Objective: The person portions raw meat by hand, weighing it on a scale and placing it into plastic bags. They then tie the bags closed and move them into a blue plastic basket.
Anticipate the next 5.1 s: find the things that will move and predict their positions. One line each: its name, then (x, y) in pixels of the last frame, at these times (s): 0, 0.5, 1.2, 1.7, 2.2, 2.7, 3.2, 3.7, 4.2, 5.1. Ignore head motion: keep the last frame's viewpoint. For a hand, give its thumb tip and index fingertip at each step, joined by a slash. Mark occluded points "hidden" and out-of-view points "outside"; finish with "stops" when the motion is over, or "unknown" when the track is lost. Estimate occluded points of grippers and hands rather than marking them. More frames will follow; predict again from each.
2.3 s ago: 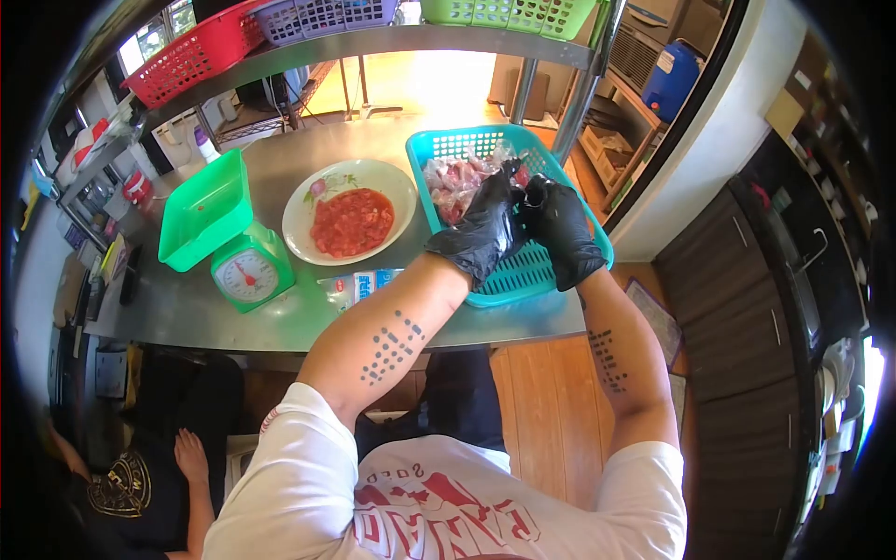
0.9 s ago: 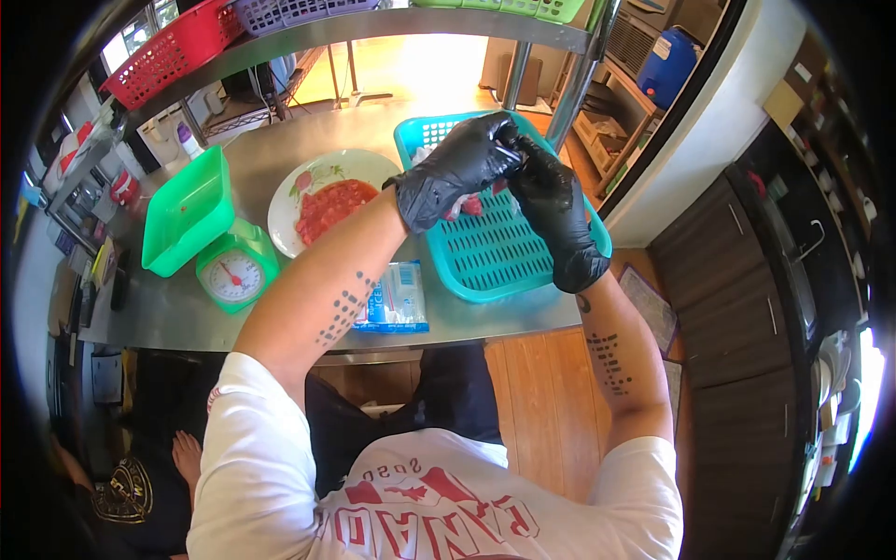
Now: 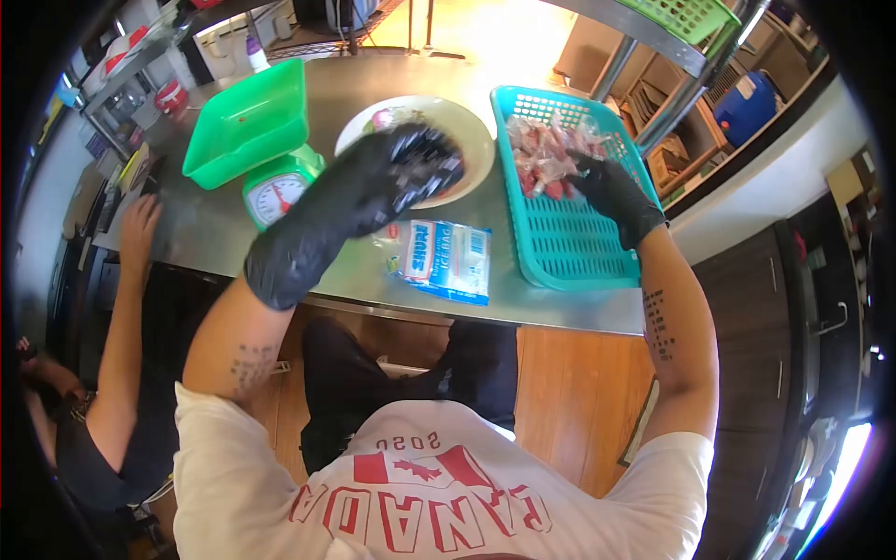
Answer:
blue and white pack of plastic bags: (437, 258) (437, 258) (431, 228) (422, 240) (415, 243) (412, 240) (409, 248) (417, 253) (433, 259) (433, 259)
left hand: (437, 174)/(444, 146) (373, 253)/(359, 208) (359, 241)/(360, 232) (371, 257)/(374, 232) (365, 256)/(364, 245) (366, 251)/(373, 242) (351, 259)/(356, 257) (349, 248)/(360, 246) (351, 268)/(371, 261) (329, 268)/(338, 242)
right hand: (573, 177)/(569, 159) (443, 259)/(441, 223) (433, 265)/(441, 256) (408, 294)/(408, 278) (400, 306)/(391, 293) (400, 305)/(390, 289) (401, 302)/(396, 284) (373, 299)/(383, 277) (377, 276)/(378, 264) (349, 328)/(359, 279)

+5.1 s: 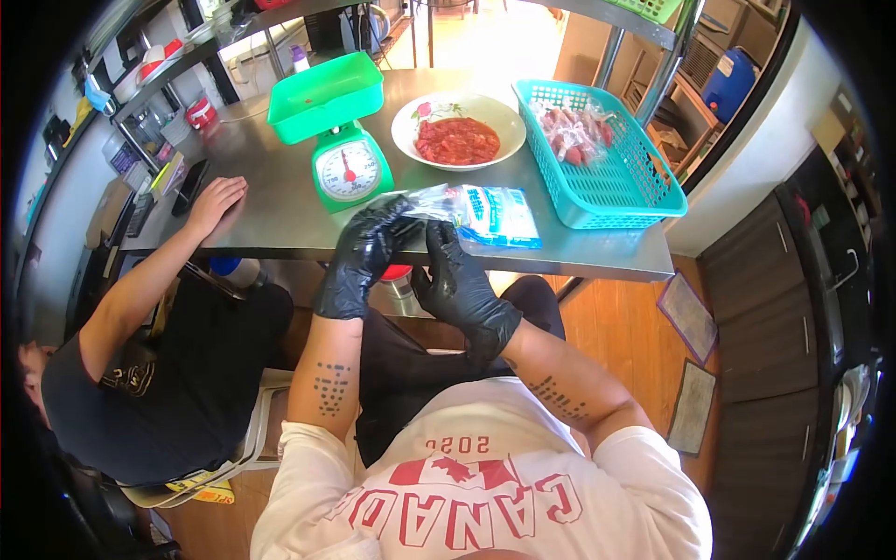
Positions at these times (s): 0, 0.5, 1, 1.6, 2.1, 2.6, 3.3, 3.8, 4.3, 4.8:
clear plastic bag: (424, 204) (384, 212) (351, 277) (352, 292) (363, 339) (379, 345) (369, 366) (384, 373) (386, 356) (384, 368)
left hand: (400, 214)/(405, 194) (321, 234)/(324, 215) (323, 332)/(333, 309) (316, 334)/(315, 321) (328, 385)/(324, 375) (376, 348)/(374, 338) (350, 351)/(359, 349) (381, 358)/(386, 348) (368, 339)/(376, 332) (373, 342)/(378, 334)
right hand: (417, 273)/(426, 225) (422, 262)/(439, 227) (427, 221)/(424, 216) (438, 259)/(437, 254) (392, 284)/(395, 274) (381, 318)/(373, 292) (395, 340)/(382, 327) (383, 330)/(385, 329) (399, 324)/(403, 322) (394, 342)/(399, 331)

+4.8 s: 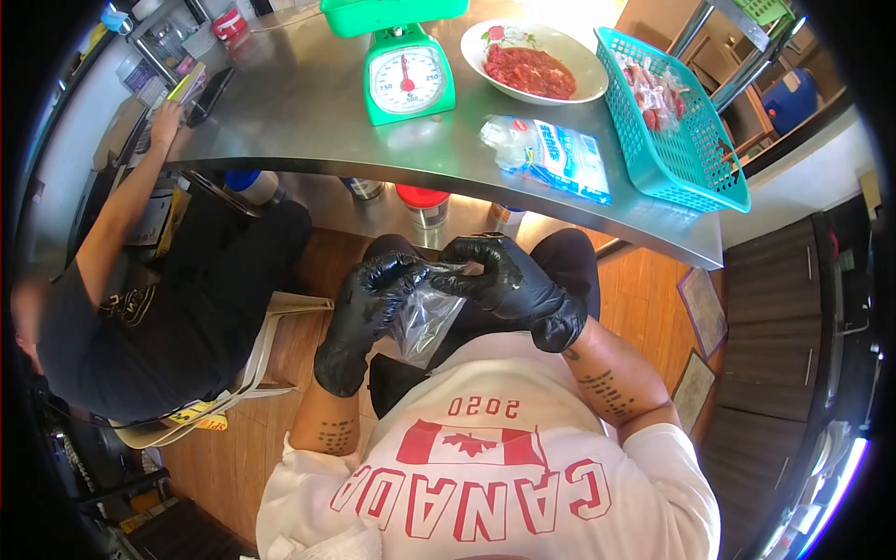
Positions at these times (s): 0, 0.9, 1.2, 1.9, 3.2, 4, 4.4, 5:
clear plastic bag: (426, 311) (368, 228) (381, 215) (405, 216) (416, 255) (433, 279) (441, 296) (457, 270)
left hand: (417, 279)/(422, 270) (417, 275)/(407, 250) (421, 273)/(417, 252) (411, 269)/(403, 240) (417, 263)/(407, 234) (422, 271)/(427, 238) (420, 305)/(432, 274) (412, 268)/(417, 259)
right hand: (442, 282)/(449, 269) (433, 253)/(428, 247) (433, 257)/(433, 254) (424, 269)/(421, 263) (426, 268)/(423, 242) (442, 264)/(426, 248) (455, 296)/(435, 277) (510, 250)/(474, 244)

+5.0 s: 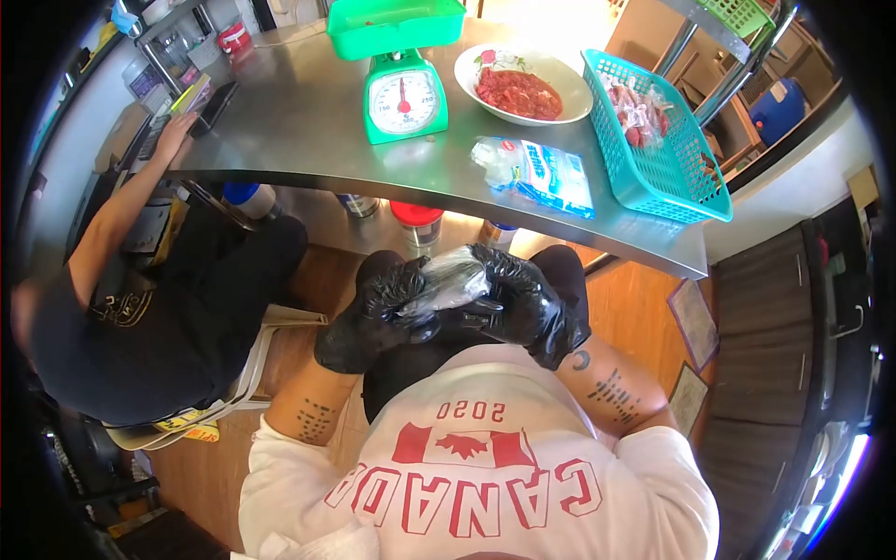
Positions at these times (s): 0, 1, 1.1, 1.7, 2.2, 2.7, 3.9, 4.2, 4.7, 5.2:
clear plastic bag: (448, 280) outside outside outside outside outside outside outside outside outside
handful of raw meat: hidden hidden hidden hidden (534, 57) (534, 90) (534, 74) (534, 77) (534, 13) outside
left hand: (405, 280)/(411, 271) outside outside outside outside outside outside (374, 4)/outside (385, 9)/(388, 0) (379, 15)/(388, 5)
right hand: (497, 259)/(464, 254) (526, 28)/outside outside (546, 105)/(512, 74) (539, 74)/(532, 71) (532, 98)/(528, 96) (538, 77)/(526, 74) (538, 78)/(526, 74) (539, 8)/(527, 9) outside

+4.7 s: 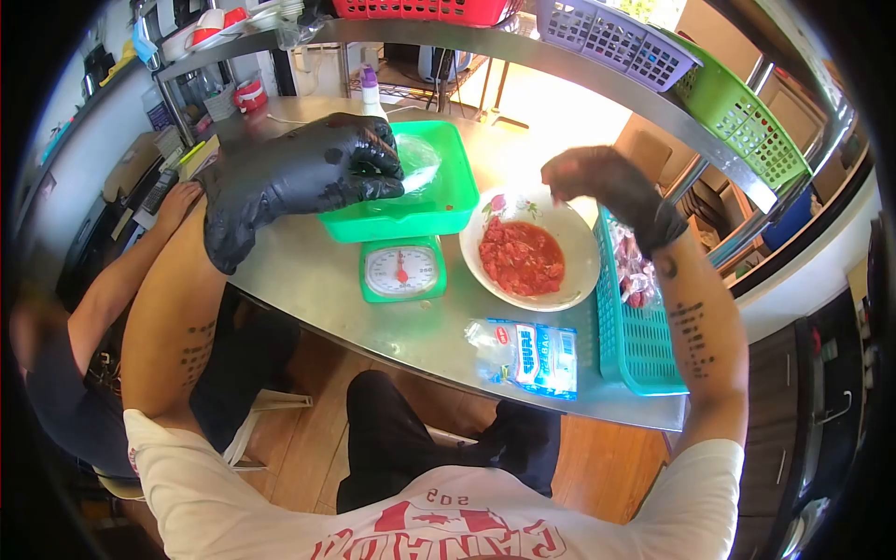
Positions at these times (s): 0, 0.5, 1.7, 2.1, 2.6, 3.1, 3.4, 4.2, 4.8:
clear plastic bag: (412, 165) (408, 172) (409, 163) (394, 142) (391, 128) (393, 133) (394, 135) (401, 167) (400, 190)
handful of raw meat: (556, 188) (401, 149) (399, 157) (380, 145) (376, 135) hidden hidden (392, 163) (399, 168)
left hand: (383, 190)/(389, 171) (378, 192)/(389, 176) (387, 178)/(391, 161) (374, 168)/(374, 149) (371, 158)/(377, 138) (370, 159)/(370, 141) (374, 162)/(373, 134) (373, 180)/(384, 163) (376, 193)/(382, 179)
right hand: (563, 185)/(549, 179) (400, 129)/(393, 139) (403, 138)/(403, 133) (503, 105)/(520, 100) (441, 154)/(425, 149) (436, 192)/(422, 192) (438, 186)/(428, 186) (420, 174)/(409, 166) (407, 184)/(418, 187)

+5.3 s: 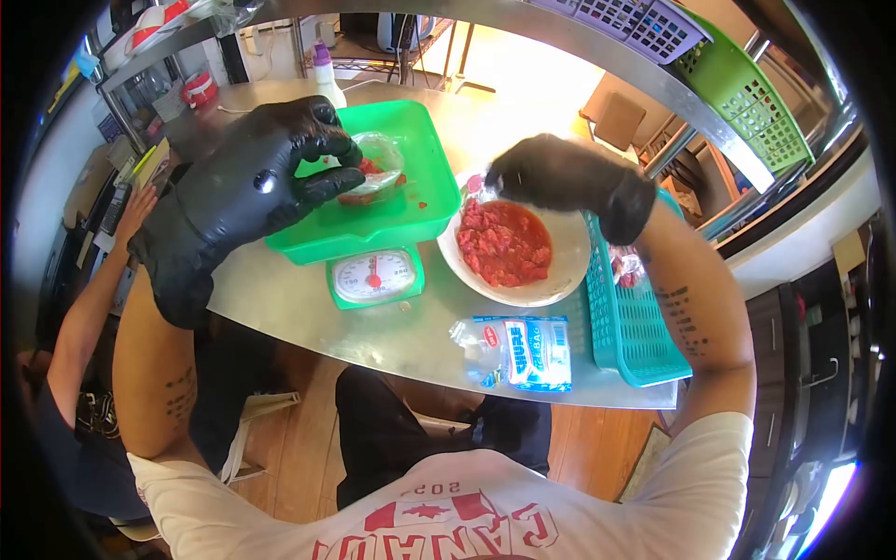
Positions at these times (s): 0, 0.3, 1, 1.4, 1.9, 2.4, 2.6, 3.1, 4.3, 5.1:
handful of raw meat: (365, 174) (360, 173) (358, 178) (361, 177) (374, 191) (370, 188) (371, 190) hidden hidden hidden
handful of raw meat: hidden hidden (520, 219) (522, 213) (526, 214) (456, 96) (367, 141) (353, 148) hidden hidden
left hand: (347, 182)/(348, 157) (336, 175)/(336, 147) (338, 194)/(338, 154) (338, 192)/(341, 157) (351, 187)/(353, 160) (349, 177)/(348, 150) (351, 193)/(352, 161) (340, 190)/(345, 165) (342, 214)/(366, 162) (353, 194)/(350, 165)
right hand: (503, 193)/(490, 179) (503, 254)/(486, 233) (518, 222)/(504, 204) (519, 221)/(518, 203) (524, 223)/(527, 206) (488, 86)/(463, 92) (364, 133)/(363, 119) (346, 142)/(340, 141) (510, 226)/(500, 217) (510, 220)/(508, 218)

